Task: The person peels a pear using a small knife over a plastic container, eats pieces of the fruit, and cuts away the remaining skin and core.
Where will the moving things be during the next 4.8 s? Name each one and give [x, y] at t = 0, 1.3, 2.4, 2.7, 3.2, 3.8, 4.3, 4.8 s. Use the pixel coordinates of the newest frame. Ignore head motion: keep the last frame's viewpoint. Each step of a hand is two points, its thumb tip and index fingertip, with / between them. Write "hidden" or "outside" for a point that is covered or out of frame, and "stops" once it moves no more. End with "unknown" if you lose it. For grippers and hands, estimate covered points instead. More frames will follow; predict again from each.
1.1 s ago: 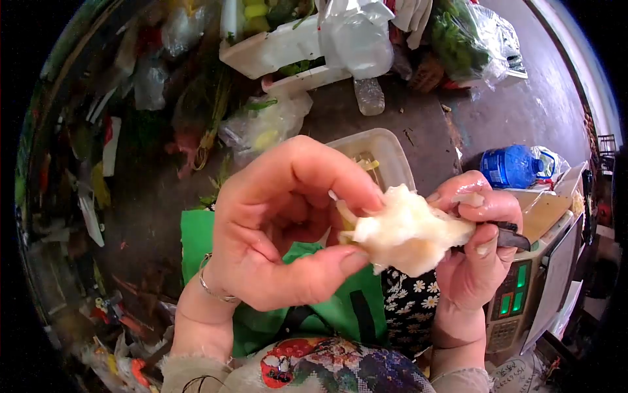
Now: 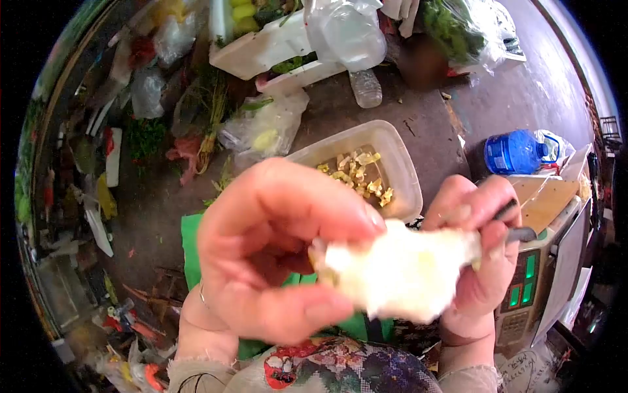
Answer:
peeled pear core: [397, 270] [392, 372] [341, 212] hidden hidden hidden hidden hidden
small metal peeler knife: [514, 228] hidden [446, 190] [430, 179] [411, 182] [379, 178] [381, 179] [349, 152]
left hand: [381, 307]/[351, 219] outside/[352, 363] [310, 137]/[334, 140] [347, 182]/[350, 178] [370, 216]/[380, 183] [361, 195]/[357, 191] [325, 218]/[330, 202] [300, 175]/[308, 160]
right hand: [508, 225]/[463, 221] [489, 371]/[448, 358] [436, 145]/[409, 131] [443, 127]/[394, 128] [438, 124]/[380, 136] [395, 149]/[385, 153] [379, 156]/[382, 161] [370, 144]/[365, 149]

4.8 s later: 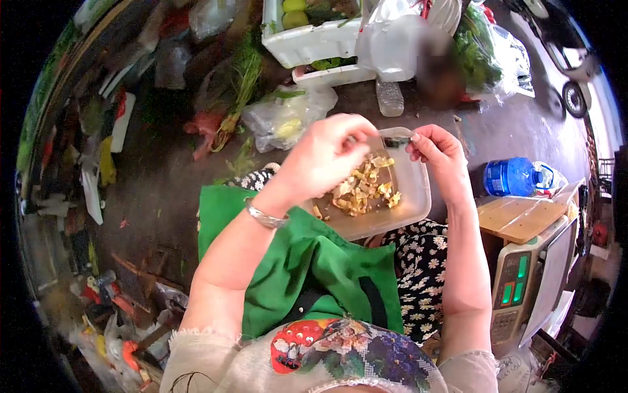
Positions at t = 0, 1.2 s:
small metal peeler knife: [397, 141] [431, 128]
left hand: [363, 150]/[371, 139] [387, 157]/[389, 158]
right hand: [415, 137]/[410, 141] [446, 138]/[447, 128]

